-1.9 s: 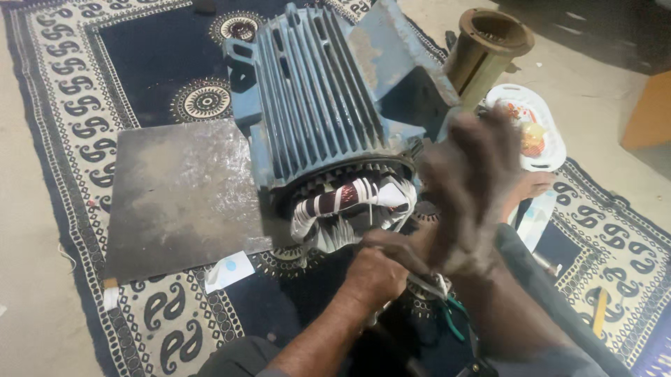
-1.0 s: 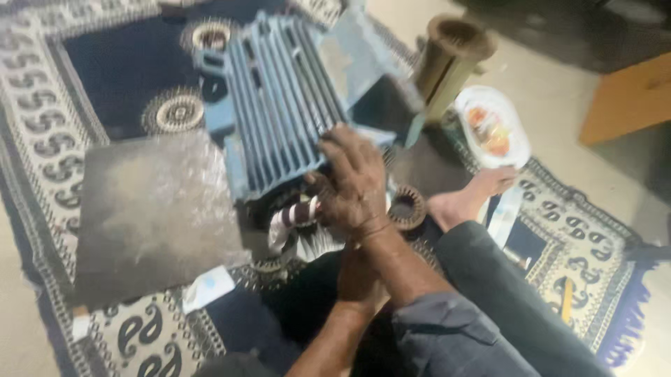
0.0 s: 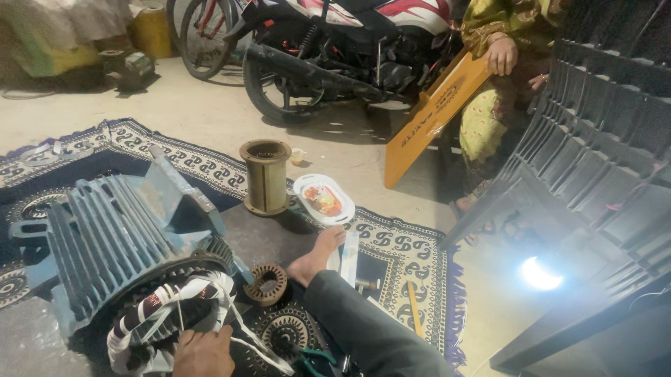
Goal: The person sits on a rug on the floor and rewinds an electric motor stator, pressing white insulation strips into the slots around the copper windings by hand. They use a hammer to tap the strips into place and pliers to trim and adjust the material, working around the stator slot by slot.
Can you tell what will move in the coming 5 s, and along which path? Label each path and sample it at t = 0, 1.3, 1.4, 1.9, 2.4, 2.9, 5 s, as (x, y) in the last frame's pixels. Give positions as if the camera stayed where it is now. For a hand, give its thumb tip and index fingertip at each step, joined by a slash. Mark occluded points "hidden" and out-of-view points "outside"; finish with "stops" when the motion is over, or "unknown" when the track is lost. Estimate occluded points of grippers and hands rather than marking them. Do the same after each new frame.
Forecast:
ball-peen hammer: hidden (221, 336) (216, 332) (224, 271) (221, 275) (277, 375) (268, 308)
white binding tape: (252, 340) (224, 357) (226, 354) (239, 339) (239, 342) (243, 309) (228, 273)
left hand: (227, 341)/(234, 325) (241, 351)/(238, 345) (235, 344)/(235, 337) (234, 356)/(237, 337) (228, 350)/(230, 338) (214, 266)/(227, 264) (207, 248)/(206, 252)
right hand: (289, 247)/(350, 212) (224, 354)/(224, 326) (227, 351)/(228, 326) (222, 277)/(221, 281) (223, 282)/(231, 297) outside (222, 341)/(229, 337)

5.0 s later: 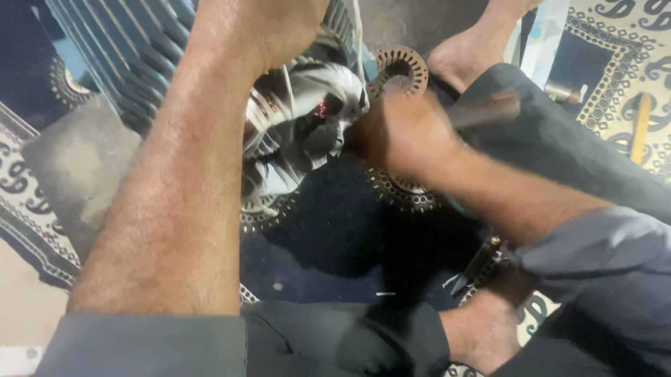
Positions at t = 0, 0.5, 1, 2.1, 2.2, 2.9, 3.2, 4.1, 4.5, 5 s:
ball-peen hammer: (435, 121) (416, 272) (407, 281) stops
white binding tape: (359, 47) (368, 27) (355, 138) (356, 112) (354, 109) (394, 136) (400, 148) (341, 118) (410, 194) (363, 204)
left hand: outside outside (298, 168)/(307, 156) (318, 177)/(327, 157) (320, 182)/(328, 161) (344, 158)/(339, 134) (324, 160)/(319, 134) (333, 163)/(332, 143) (378, 152)/(395, 85) (317, 101)/outside
right hand: (353, 155)/(362, 151) (378, 277)/(387, 255) (341, 132)/(361, 102) (391, 54)/(377, 55) (387, 56)/(369, 59) (436, 177)/(437, 165) (445, 171)/(461, 162) (338, 167)/(346, 162) (344, 242)/(334, 214) outside

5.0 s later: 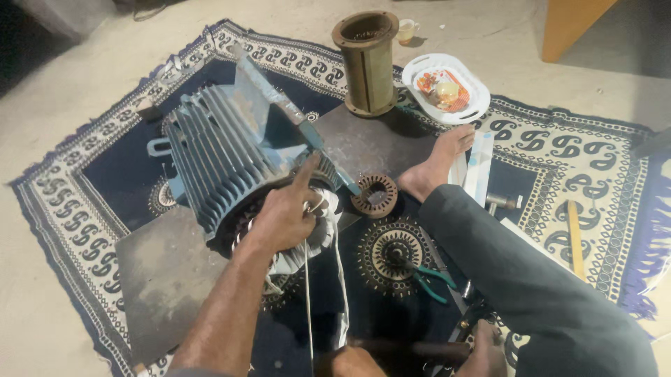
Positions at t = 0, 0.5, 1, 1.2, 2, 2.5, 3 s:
ball-peen hammer: (398, 354) (398, 354) (398, 354) (383, 347) (342, 227) (324, 244) (333, 217)
white binding tape: (342, 288) (351, 288) (368, 282) (359, 286) (363, 280) stops
left hand: (308, 217)/(314, 150) (310, 213)/(322, 184) (328, 298)/(329, 299) (342, 301)/(334, 305) (339, 308)/(340, 299) (353, 300)/(345, 305) (353, 298)/(347, 301)
right hand: (401, 148)/(409, 139) (385, 169)/(392, 162) (408, 307)/(417, 298) (408, 358)/(407, 338) (377, 243)/(385, 251) (378, 240)/(378, 241) (379, 221)/(392, 232)

